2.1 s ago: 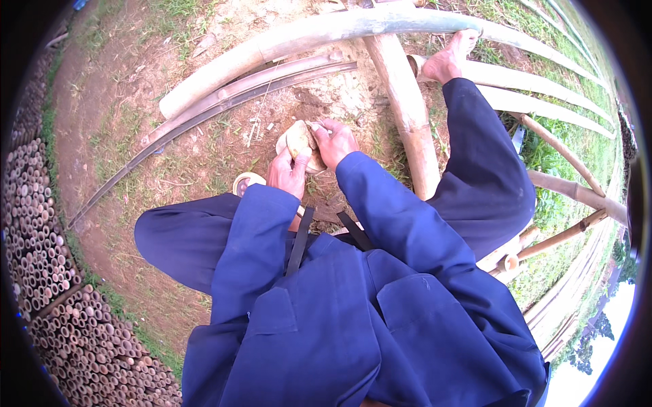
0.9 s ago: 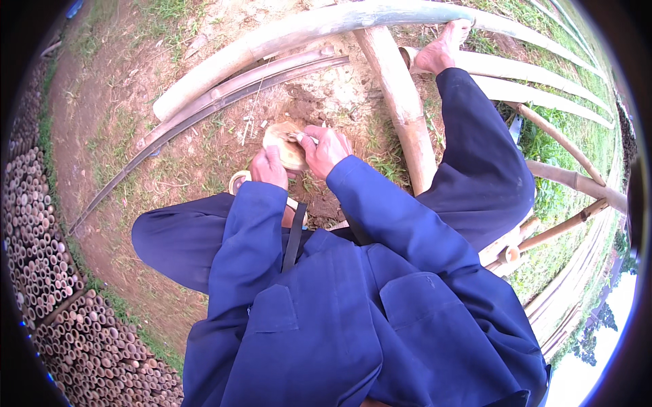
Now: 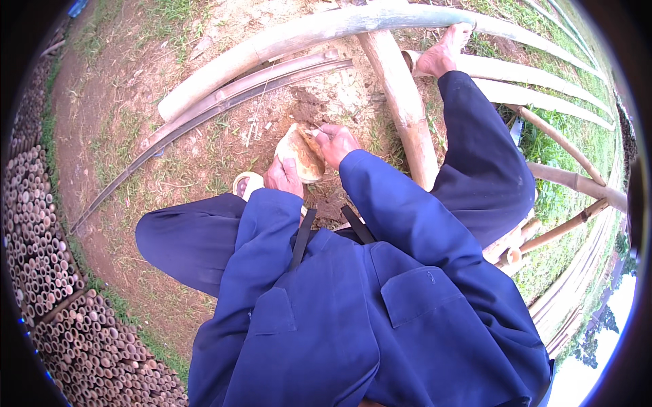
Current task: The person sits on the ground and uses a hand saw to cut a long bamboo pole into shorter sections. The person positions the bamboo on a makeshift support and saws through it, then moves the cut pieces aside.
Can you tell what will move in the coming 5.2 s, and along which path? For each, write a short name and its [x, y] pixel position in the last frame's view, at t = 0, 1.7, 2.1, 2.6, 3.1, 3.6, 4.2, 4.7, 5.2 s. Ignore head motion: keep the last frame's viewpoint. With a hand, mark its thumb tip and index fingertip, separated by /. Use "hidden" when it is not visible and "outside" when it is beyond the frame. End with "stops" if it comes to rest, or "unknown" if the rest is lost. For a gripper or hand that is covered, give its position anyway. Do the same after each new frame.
cream rubber sandal: [301, 154] [285, 153] [285, 155] [277, 158] [275, 154] [288, 158] [338, 187] stops
small flat bamboo chip: [313, 133] [301, 158] [306, 139] [301, 142] [326, 124] [343, 104] [374, 93] [368, 105] [369, 116]
left hand: [284, 155]/[286, 151] [272, 158]/[271, 156] [267, 158]/[265, 153] [255, 162]/[257, 158] [256, 162]/[250, 154] [285, 192]/[293, 178] [272, 178]/[276, 168] [269, 183]/[266, 156] [165, 194]/[148, 174]
right hand: [314, 133]/[316, 134] [299, 158]/[300, 159] [304, 142]/[308, 144] [300, 144]/[302, 141] [324, 126]/[320, 123] [343, 114]/[350, 95] [367, 98]/[369, 84] [374, 98]/[384, 85] [460, 112]/[460, 76]

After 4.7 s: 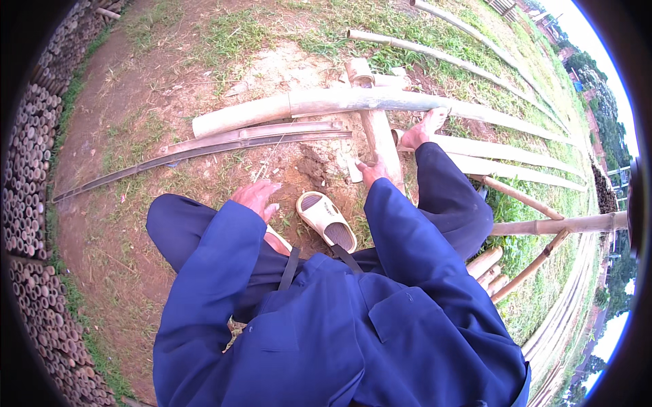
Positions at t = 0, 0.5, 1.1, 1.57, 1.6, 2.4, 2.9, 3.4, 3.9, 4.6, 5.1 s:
long thick bamboo pole with green patches: [418, 102] [418, 102] [418, 102] [418, 102] [418, 102] [418, 102] [418, 102] [418, 102] [446, 100] [442, 107] [435, 109]
left hand: [271, 207]/[274, 184] [182, 188]/[173, 167] [142, 194]/[149, 191] [137, 203]/[144, 199] [136, 204]/[142, 199] [138, 214]/[149, 212] [144, 215]/[153, 209] [220, 134]/[211, 109] [363, 107]/[362, 88] [399, 118]/[394, 100] [387, 121]/[384, 100]
right hand: [360, 164]/[368, 155] [422, 159]/[423, 136] [450, 144]/[449, 105] [489, 160]/[491, 130] [488, 161]/[489, 132] [456, 181]/[454, 164] [470, 164]/[470, 146] [401, 184]/[407, 167] [417, 193]/[417, 194] [380, 208]/[396, 205] [383, 201]/[398, 201]

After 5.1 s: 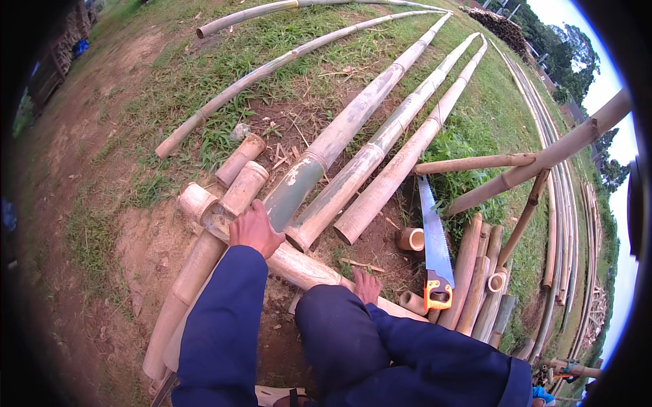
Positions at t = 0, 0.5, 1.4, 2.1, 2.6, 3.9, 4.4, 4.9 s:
long thick bamboo pole with green patches: [316, 163] [268, 238] [288, 252] [249, 299] [222, 317] [225, 356] [200, 406] [212, 392]
long thin split bamboo strip: [163, 390] [163, 390] [163, 390] [163, 390] [163, 390] [163, 390] [163, 390] outside
left hand: [277, 236]/[254, 211] outside/[150, 388] [215, 311]/[189, 290] [283, 279]/[260, 260] [217, 360]/[191, 339] outside outside outside
right hand: [340, 285]/[354, 267] [347, 275]/[358, 260] [397, 289]/[407, 278] [395, 276]/[404, 264] [384, 267]/[391, 255] [267, 239]/[267, 244] [228, 300]/[220, 292] [221, 292]/[223, 289]

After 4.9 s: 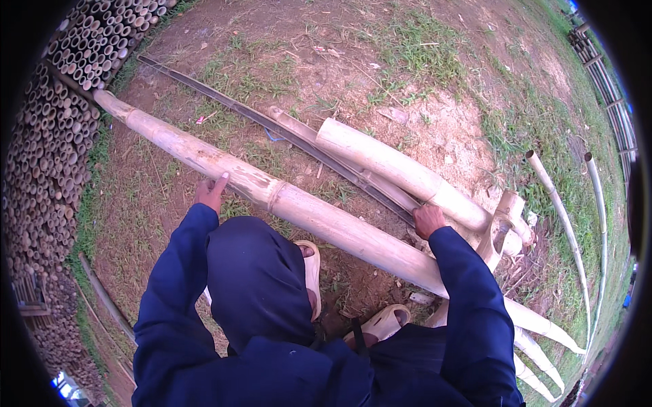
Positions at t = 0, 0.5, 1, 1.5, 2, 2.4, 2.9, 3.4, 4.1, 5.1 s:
long thick bamboo pole with green patches: [341, 230] [345, 232] [324, 228] [302, 292] stops
long thin split bamboo strip: [287, 135] [290, 142] [243, 146] [225, 184] [215, 200] [216, 194] [229, 176] [238, 165] [247, 168] [259, 156]
left hand: [224, 174]/[217, 184] [229, 169]/[225, 178] [223, 159]/[211, 173] [254, 124]/[266, 135] [225, 134]/[230, 146] [252, 149]/[256, 152] [258, 146]/[263, 152] [251, 144]/[257, 149] [254, 155]/[263, 162] [253, 150]/[258, 153]
right hand: [420, 218]/[421, 220] [427, 223]/[425, 219] [432, 232]/[441, 217] [461, 279]/[465, 273] [439, 287]/[450, 274] [461, 294]/[473, 283] [453, 285]/[466, 279] [458, 280]/[472, 273] [463, 286]/[475, 280] [461, 279]/[469, 278]

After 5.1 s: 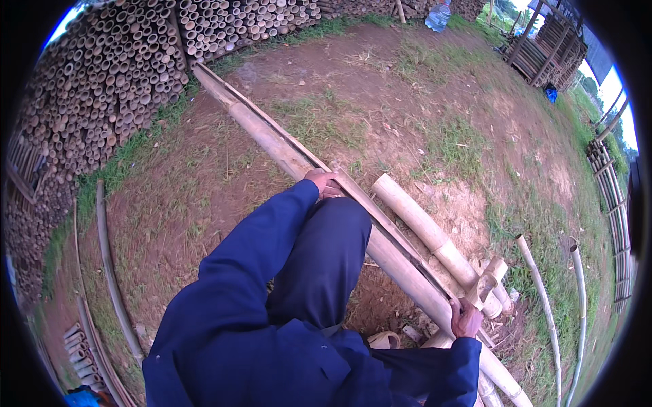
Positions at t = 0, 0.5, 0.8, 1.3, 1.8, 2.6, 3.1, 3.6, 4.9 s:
long thick bamboo pole with green patches: [380, 248] [383, 245] [378, 245] [379, 234] [410, 266] [367, 247] [359, 207] [359, 209] [397, 244]
long thin split bamboo strip: [334, 178] [367, 164] [383, 152] [398, 178] stops
left hand: [337, 171]/[335, 176] [318, 166]/[311, 165] [277, 172]/[268, 181] [288, 156]/[288, 169] [295, 155]/[296, 166] [289, 173]/[286, 188] [316, 173]/[317, 183] [313, 171]/[315, 181] [344, 206]/[338, 217]
right hand: [454, 302]/[459, 305] [466, 289]/[471, 294] [483, 262]/[484, 273] [407, 282]/[425, 257] [386, 287]/[404, 262] [441, 336]/[461, 303] [408, 290]/[432, 255] [389, 280]/[416, 244] [381, 264]/[394, 244]

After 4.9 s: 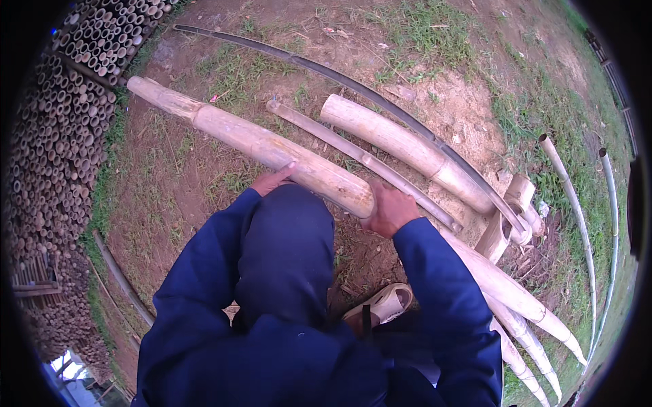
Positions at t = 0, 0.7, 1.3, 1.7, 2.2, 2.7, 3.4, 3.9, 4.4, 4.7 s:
long thick bamboo pole with green patches: [362, 198] [405, 199] [414, 191] [403, 186] [398, 203] [399, 202] [396, 213] [426, 236] [436, 239] [437, 242]
left hand: [287, 157]/[292, 167] [206, 140]/[212, 152] [233, 118]/[243, 131] [254, 100]/[267, 106] [239, 116]/[249, 117] [234, 110]/[240, 113] [184, 93]/[182, 100] [241, 113]/[245, 115] [246, 112]/[252, 112] [245, 113]/[251, 116]
right hand: [356, 218]/[369, 183] [509, 298]/[518, 272] [466, 266]/[496, 220] [439, 237]/[461, 201] [434, 246]/[450, 223] [436, 245]/[454, 223] [436, 258]/[449, 224] [478, 298]/[501, 261] [497, 340]/[523, 331] [499, 352]/[515, 348]

